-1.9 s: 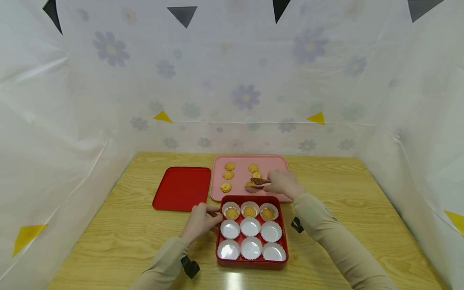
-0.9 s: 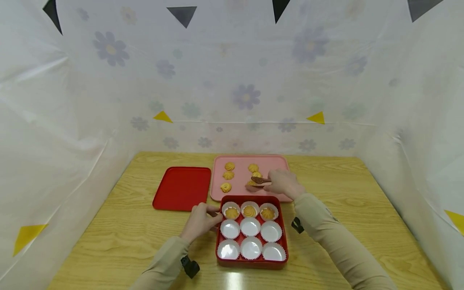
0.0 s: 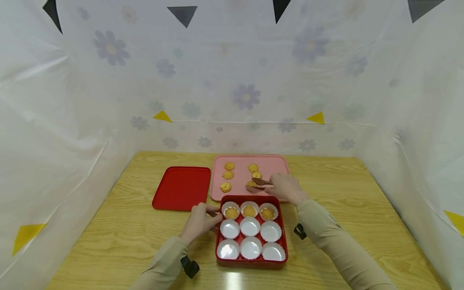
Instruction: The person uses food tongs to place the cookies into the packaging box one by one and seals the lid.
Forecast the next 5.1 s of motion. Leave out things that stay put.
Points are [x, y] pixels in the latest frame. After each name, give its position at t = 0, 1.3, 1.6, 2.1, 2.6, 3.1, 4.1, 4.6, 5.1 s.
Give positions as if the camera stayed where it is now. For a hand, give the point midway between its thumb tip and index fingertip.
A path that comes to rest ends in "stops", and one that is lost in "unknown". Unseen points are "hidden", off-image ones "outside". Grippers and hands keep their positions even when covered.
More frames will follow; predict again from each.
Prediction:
brown food tongs: hidden [265, 186] [265, 186] [266, 184] [269, 190] [259, 215] [251, 226] [253, 221] [276, 187]
golden swirl cookie: hidden [252, 184] [252, 184] [252, 181] [249, 185] [237, 213] [231, 225] [231, 232] [231, 232]

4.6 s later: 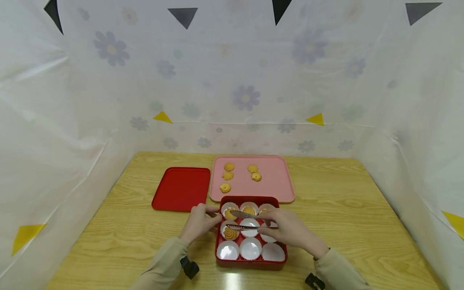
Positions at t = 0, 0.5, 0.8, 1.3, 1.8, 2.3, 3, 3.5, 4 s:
brown food tongs: [252, 222] [276, 188] [276, 181] [271, 179] stops
right hand: [259, 225] [280, 197] [281, 189] [278, 187] [278, 187] [274, 186] stops

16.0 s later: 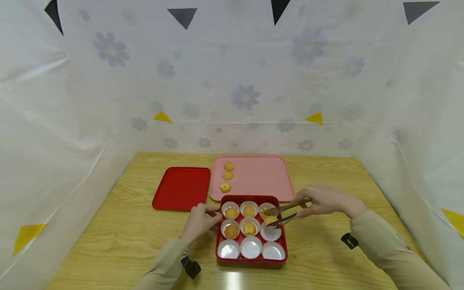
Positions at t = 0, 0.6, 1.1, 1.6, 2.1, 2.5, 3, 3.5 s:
brown food tongs: [288, 213] [285, 216] [283, 217] [283, 218] stops
yellow ridged cookie: [270, 220] [270, 226] [270, 228] [270, 228] [266, 231] [265, 231] [266, 232] [268, 233]
right hand: [296, 214] [296, 219] [294, 220] [294, 220] [292, 220] [288, 216] [286, 214] [291, 215]

